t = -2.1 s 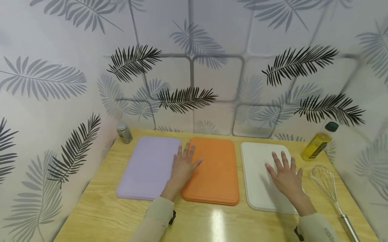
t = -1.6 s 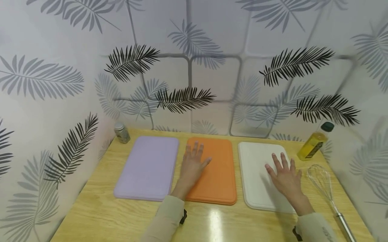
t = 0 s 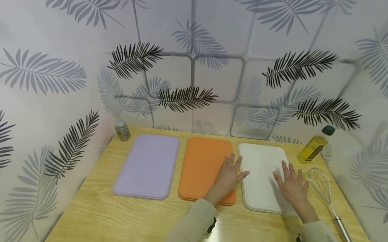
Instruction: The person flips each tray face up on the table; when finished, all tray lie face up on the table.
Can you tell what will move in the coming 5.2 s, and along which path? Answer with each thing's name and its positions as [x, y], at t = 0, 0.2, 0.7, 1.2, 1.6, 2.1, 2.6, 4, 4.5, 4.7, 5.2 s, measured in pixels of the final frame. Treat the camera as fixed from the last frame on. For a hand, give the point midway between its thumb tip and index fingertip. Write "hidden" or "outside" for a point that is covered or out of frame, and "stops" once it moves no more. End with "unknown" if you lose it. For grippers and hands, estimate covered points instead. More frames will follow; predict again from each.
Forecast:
left hand: [242, 161] [246, 163] [252, 167] [255, 171] [255, 175] [255, 179] [255, 180] [255, 178] [260, 186] [263, 191] [262, 194]
right hand: [273, 163] [273, 164] [276, 167] [276, 168] [276, 170] [275, 171] [276, 170] [287, 168] [292, 165] stops

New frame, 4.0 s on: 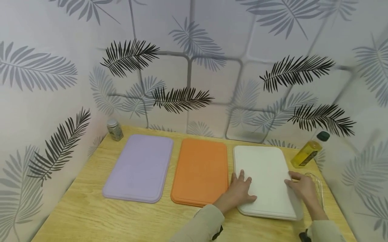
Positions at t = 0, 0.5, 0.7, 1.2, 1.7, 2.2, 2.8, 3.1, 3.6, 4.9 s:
white tray: [264, 179] [267, 179] [267, 179] [268, 178] [269, 177] [269, 175] [270, 173] [269, 171] [269, 169] [267, 164]
left hand: [249, 182] [254, 190] [257, 195] [256, 198] [255, 198] [254, 198] [255, 197] [255, 195] [257, 194] [266, 187]
right hand: [282, 172] [286, 170] [286, 168] [286, 168] [288, 166] [287, 163] [286, 159] [284, 155] [283, 152] [274, 145]

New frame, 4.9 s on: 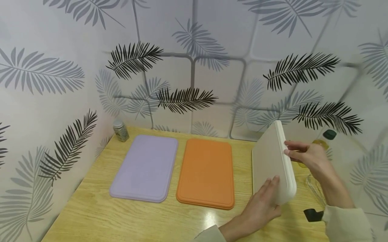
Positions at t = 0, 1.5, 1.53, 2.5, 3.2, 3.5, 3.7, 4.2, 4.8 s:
white tray: [272, 163] [265, 161] [265, 161] [262, 162] [261, 165] [261, 166] [260, 166] [258, 168] [256, 171]
left hand: [272, 186] [274, 179] [273, 179] [265, 178] [257, 178] [255, 178] [253, 178] [248, 179] [239, 179]
right hand: [278, 144] [264, 143] [264, 143] [265, 145] [263, 167] [263, 167] [263, 167] [263, 168] [262, 174]

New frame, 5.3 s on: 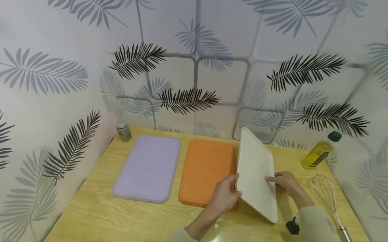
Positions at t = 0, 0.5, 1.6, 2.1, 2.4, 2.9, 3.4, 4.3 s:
white tray: [256, 172] [256, 171] [266, 174] [272, 177] [275, 179] [276, 181] [276, 183] [274, 184]
left hand: [238, 179] [235, 177] [237, 182] [241, 187] [244, 190] [247, 193] [249, 195] [249, 196]
right hand: [265, 172] [267, 173] [287, 173] [294, 173] [297, 173] [298, 175] [297, 177] [295, 179]

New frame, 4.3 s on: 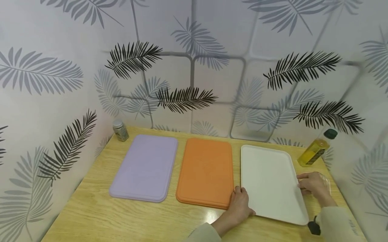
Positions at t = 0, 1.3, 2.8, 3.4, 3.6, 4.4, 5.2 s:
left hand: [246, 194] [246, 192] [192, 160] [197, 160] [197, 160] [199, 161] [198, 164]
right hand: [291, 176] [291, 175] [248, 160] [231, 158] unknown

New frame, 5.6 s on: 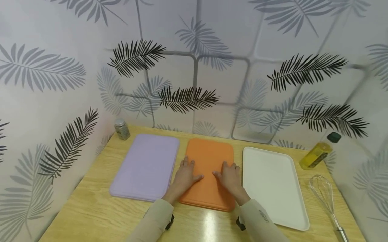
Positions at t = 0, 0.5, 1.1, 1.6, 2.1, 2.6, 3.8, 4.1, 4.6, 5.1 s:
orange tray: [209, 173] [208, 173] [209, 174] [208, 173] [208, 171] [208, 171] [209, 166] stops
left hand: [199, 165] [199, 164] [199, 164] [199, 163] [198, 162] [198, 162] [197, 168] [196, 173] [194, 181] [195, 183]
right hand: [217, 165] [220, 164] [228, 161] [231, 161] [230, 157] [231, 155] [231, 148] [230, 146] stops

